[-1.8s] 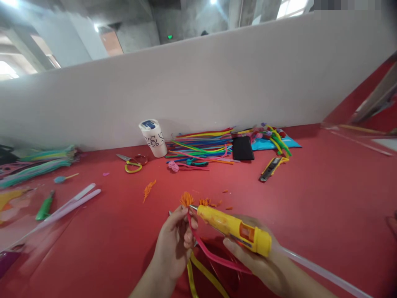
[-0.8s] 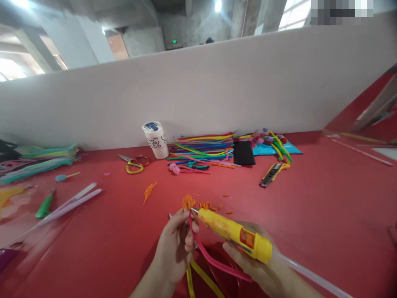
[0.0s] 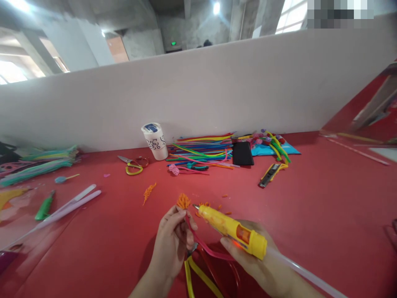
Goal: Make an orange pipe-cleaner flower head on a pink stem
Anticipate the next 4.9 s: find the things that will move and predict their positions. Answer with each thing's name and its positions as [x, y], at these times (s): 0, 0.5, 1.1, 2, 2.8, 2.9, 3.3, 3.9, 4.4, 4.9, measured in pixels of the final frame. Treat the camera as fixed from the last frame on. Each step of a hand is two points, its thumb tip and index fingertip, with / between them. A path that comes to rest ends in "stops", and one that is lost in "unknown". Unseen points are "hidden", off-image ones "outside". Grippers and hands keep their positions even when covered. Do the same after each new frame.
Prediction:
yellow hot glue gun: [234, 230] [244, 190] [240, 193] stops
orange pipe-cleaner flower on pink stem: [184, 203] [192, 206] [199, 211] [207, 221] [209, 222] [210, 223] [210, 224] [203, 224] [207, 250] [209, 253]
left hand: [188, 209]/[186, 218] [195, 214]/[193, 221] [199, 218]/[198, 227] [209, 228]/[212, 237] [209, 231]/[213, 239] [210, 231]/[214, 239] [210, 232]/[214, 242] [206, 234]/[209, 238] [204, 253]/[216, 242] [206, 255]/[219, 245]
right hand: [223, 236]/[228, 245] [239, 198]/[246, 206] [229, 212]/[227, 219] [219, 228]/[217, 233] [220, 234]/[216, 230] [221, 234]/[216, 235] [223, 232]/[220, 238] [226, 233]/[225, 238] [218, 244]/[220, 253] [220, 246]/[220, 251]

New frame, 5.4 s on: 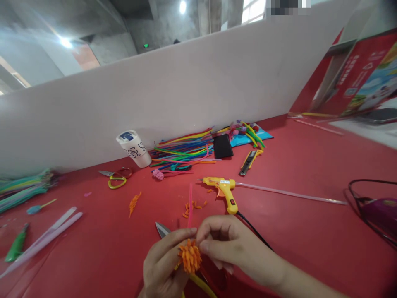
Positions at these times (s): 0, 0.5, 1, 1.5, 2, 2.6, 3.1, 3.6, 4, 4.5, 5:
yellow hot glue gun: [223, 186] [223, 186] [223, 186] [223, 186] [222, 185] [219, 179] [214, 213] [209, 221] stops
orange pipe-cleaner flower on pink stem: [190, 256] [191, 257] [192, 257] [191, 257] [189, 255] [169, 211] [168, 207] stops
left hand: [191, 256]/[199, 242] [190, 257]/[199, 245] [191, 260]/[198, 248] [191, 258]/[199, 247] [187, 258]/[194, 244] [174, 219]/[174, 227] [172, 213]/[172, 220] stops
right hand: [195, 245]/[199, 250] [200, 246]/[203, 250] [201, 246]/[202, 251] [199, 245]/[201, 249] [221, 197]/[228, 204] [218, 193]/[221, 192] [202, 226]/[201, 225] [197, 232]/[196, 233] [196, 232]/[196, 234] [198, 232]/[203, 238] [201, 233]/[204, 239]

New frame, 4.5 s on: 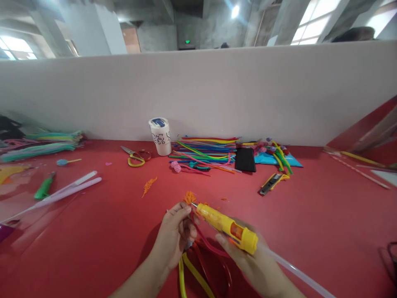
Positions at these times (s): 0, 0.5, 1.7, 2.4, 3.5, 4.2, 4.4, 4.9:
yellow hot glue gun: [228, 226] [227, 226] [237, 197] stops
orange pipe-cleaner flower on pink stem: [190, 199] [189, 199] [192, 203] [201, 208] [208, 216] [204, 236] [205, 249] [204, 254]
small orange pipe-cleaner piece: [224, 199] [224, 199] hidden [223, 213] [214, 223] hidden hidden hidden
left hand: [191, 206]/[188, 213] [191, 206]/[188, 213] [193, 209]/[189, 216] [202, 216]/[199, 224] [210, 226]/[208, 235] [201, 241]/[210, 240] [204, 252]/[211, 244] [201, 259]/[207, 246]
right hand: [216, 233]/[217, 240] [219, 234]/[218, 241] [239, 200]/[247, 208] [225, 212]/[222, 217] [219, 227]/[212, 229] [214, 240]/[213, 244] [218, 244]/[213, 250] [219, 264]/[216, 261]

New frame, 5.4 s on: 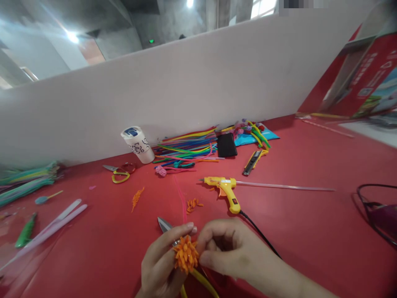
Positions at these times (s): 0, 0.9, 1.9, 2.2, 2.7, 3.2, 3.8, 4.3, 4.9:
orange pipe-cleaner flower on pink stem: [186, 253] [186, 255] [187, 242] [188, 241] [189, 242] [187, 241] [189, 238] [188, 237] [185, 238]
left hand: [186, 259]/[192, 249] [181, 253]/[186, 237] [186, 245]/[190, 234] [188, 246]/[192, 235] [187, 243]/[193, 235] [187, 244]/[192, 231] [190, 242]/[196, 233] [189, 243]/[196, 234] [184, 241]/[190, 230]
right hand: [196, 258]/[201, 259] [196, 254]/[199, 256] [195, 240]/[200, 247] [196, 239]/[201, 248] [196, 241]/[199, 247] [197, 237]/[202, 246] [199, 238]/[202, 245] [198, 238]/[200, 246] [226, 196]/[232, 198]

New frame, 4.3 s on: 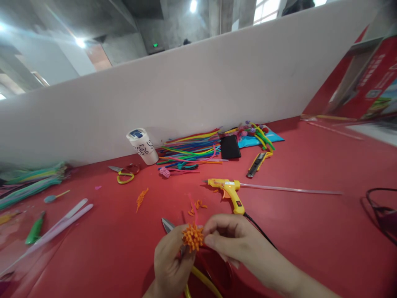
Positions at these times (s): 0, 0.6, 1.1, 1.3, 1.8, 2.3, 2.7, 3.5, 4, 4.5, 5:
yellow hot glue gun: [228, 187] [226, 187] [228, 185] [223, 192] [213, 219] [213, 223] [212, 223] [214, 221] [226, 196] [231, 185] [229, 186]
orange pipe-cleaner flower on pink stem: [193, 238] [190, 238] [176, 206] [177, 206] [174, 203] [175, 202] [176, 202] [176, 202] [171, 203] [175, 203] [180, 205]
left hand: [193, 243]/[200, 234] [188, 242]/[195, 231] [179, 212]/[178, 221] [179, 210]/[179, 219] [178, 209]/[178, 217] [180, 210]/[180, 216] [180, 210]/[180, 215] [180, 210]/[179, 217] [177, 208]/[175, 215] [180, 209]/[178, 216] [184, 212]/[183, 219]
right hand: [203, 239]/[205, 246] [230, 198]/[236, 200] [222, 202]/[223, 202] [218, 208]/[216, 208] [206, 230]/[212, 228] [207, 230]/[219, 239] [208, 229]/[218, 239] [209, 228]/[219, 238] [219, 205]/[222, 214] [232, 191]/[242, 202] [208, 209]/[207, 218]

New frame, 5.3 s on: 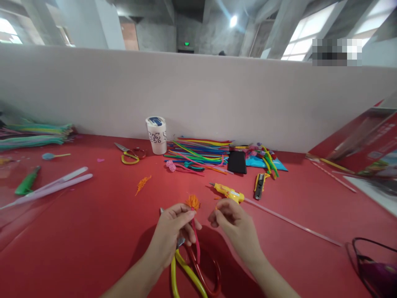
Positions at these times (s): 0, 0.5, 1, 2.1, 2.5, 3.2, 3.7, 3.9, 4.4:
orange pipe-cleaner flower on pink stem: [193, 203] [199, 209] [199, 210] [201, 215] [198, 236] [195, 234] stops
small orange pipe-cleaner piece: [216, 209] [215, 219] [204, 220] [209, 223] hidden hidden hidden hidden hidden
left hand: [196, 210]/[190, 217] [203, 220]/[197, 225] [203, 223]/[198, 227] [207, 231]/[201, 235] [192, 237]/[200, 243] [188, 236]/[195, 238] [187, 238]/[195, 236] [188, 239]/[195, 235] [187, 233]/[195, 232]
right hand: [217, 210]/[215, 213] [216, 220]/[216, 226] [210, 224]/[205, 230] [215, 229]/[208, 229] [214, 240]/[212, 245] [206, 242]/[208, 247] [209, 239]/[208, 246] [209, 240]/[208, 247] [204, 242]/[206, 244]

